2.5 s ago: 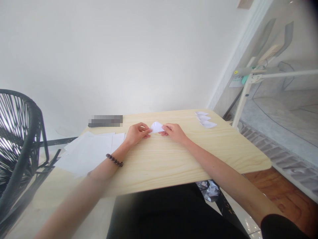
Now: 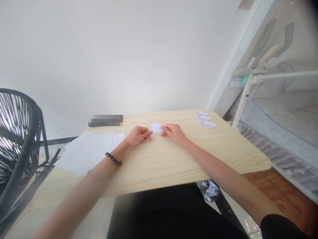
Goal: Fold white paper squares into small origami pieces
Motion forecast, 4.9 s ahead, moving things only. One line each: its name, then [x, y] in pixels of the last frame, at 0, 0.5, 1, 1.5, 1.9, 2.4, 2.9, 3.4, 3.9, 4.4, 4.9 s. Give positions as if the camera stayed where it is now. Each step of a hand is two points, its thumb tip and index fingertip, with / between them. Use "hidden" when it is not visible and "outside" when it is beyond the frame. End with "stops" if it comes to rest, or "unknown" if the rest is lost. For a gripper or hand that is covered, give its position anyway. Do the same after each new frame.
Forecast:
right hand: [162, 128]/[161, 132] [162, 129]/[161, 134] [163, 127]/[162, 133] [163, 126]/[162, 133] [162, 129]/[161, 133] [163, 127]/[163, 135] stops

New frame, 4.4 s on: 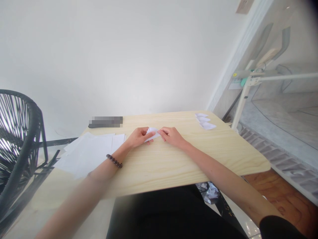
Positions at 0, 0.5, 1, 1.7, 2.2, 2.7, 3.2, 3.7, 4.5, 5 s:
folded white origami paper: [153, 133] [154, 132] [155, 133] [155, 131] [156, 131] [155, 131] [156, 131] [156, 131] [158, 135] [156, 139]
right hand: [160, 132]/[164, 139] [161, 131]/[164, 137] [161, 130]/[164, 136] [160, 134]/[158, 135] [160, 134]/[159, 135] [160, 135]/[158, 135] [160, 135]/[158, 135] [161, 134]/[159, 134] [158, 136]/[162, 138] [157, 136]/[160, 138]

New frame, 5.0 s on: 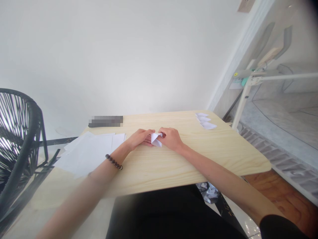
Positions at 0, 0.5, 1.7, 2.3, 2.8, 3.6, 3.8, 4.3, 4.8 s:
left hand: [155, 131]/[157, 138] [155, 131]/[157, 138] [154, 132]/[157, 135] [155, 132]/[156, 134] [155, 133]/[157, 134] [153, 129]/[155, 131] stops
right hand: [157, 136]/[161, 138] [157, 137]/[161, 139] [159, 133]/[164, 139] [159, 132]/[164, 138] [161, 130]/[165, 136] [159, 132]/[163, 138] [160, 130]/[164, 136] [160, 131]/[163, 137] [158, 132]/[160, 138]

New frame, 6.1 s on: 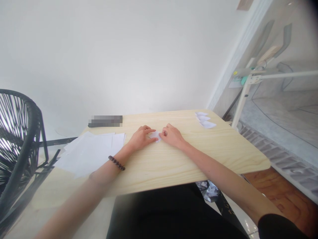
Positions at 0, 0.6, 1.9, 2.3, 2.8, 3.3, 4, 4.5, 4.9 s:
right hand: [161, 134]/[164, 136] [162, 134]/[159, 133] [163, 134]/[160, 134] [163, 133]/[159, 133] [163, 133]/[159, 132] stops

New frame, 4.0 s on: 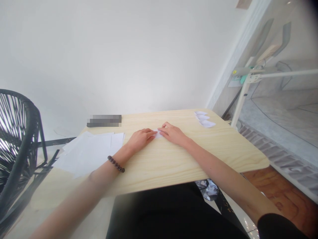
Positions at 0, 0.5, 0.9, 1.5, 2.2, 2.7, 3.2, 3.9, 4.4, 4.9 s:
left hand: [156, 137]/[158, 135] [154, 139]/[159, 135] [154, 139]/[159, 136] [154, 138]/[158, 134] [155, 138]/[159, 133] [155, 140]/[158, 134] [154, 136]/[157, 130] [152, 131]/[155, 125] [152, 132]/[155, 126] [153, 132]/[156, 128]

